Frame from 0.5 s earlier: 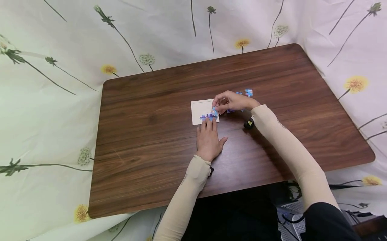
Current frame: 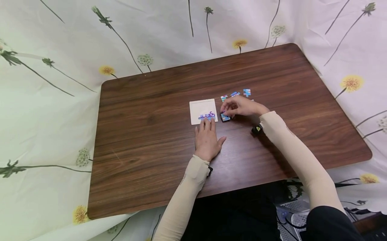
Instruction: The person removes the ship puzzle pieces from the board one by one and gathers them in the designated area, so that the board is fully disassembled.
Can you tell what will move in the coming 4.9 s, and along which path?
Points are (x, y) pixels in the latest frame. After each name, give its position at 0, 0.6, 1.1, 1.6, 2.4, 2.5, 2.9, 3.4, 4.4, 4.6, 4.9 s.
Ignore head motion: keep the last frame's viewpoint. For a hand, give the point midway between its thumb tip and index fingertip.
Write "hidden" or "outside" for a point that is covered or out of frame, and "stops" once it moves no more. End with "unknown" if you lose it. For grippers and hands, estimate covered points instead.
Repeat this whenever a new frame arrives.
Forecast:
right hand: (215, 114) (223, 115) (223, 116) (223, 116) (204, 110) (202, 109) (196, 109) (193, 113) (193, 115) stops

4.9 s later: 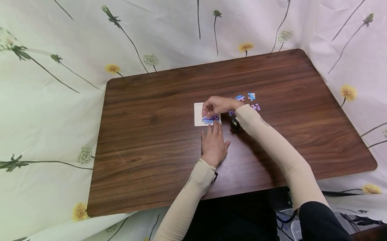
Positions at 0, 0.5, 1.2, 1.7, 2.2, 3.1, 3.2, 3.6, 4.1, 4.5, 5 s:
blue and purple edge puzzle piece: (208, 120) (208, 119) (208, 119) (213, 117) (212, 117) (209, 112) (210, 112) (218, 112) (235, 115) (247, 118) (249, 121)
right hand: (197, 118) (198, 117) (199, 116) (204, 115) (202, 117) (199, 109) (200, 109) (207, 109) (224, 111) (237, 115) (239, 119)

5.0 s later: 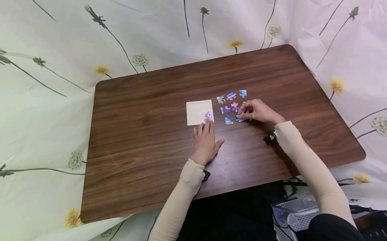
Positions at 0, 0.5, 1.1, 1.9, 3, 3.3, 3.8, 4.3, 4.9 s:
purple and blue corner puzzle piece: (208, 116) (208, 116) (208, 116) (209, 118) (208, 115) (212, 115) (225, 113) (248, 115) (253, 116)
right hand: (231, 116) (232, 116) (218, 112) (200, 114) (200, 113) (203, 111) (214, 109) (238, 110) (244, 110)

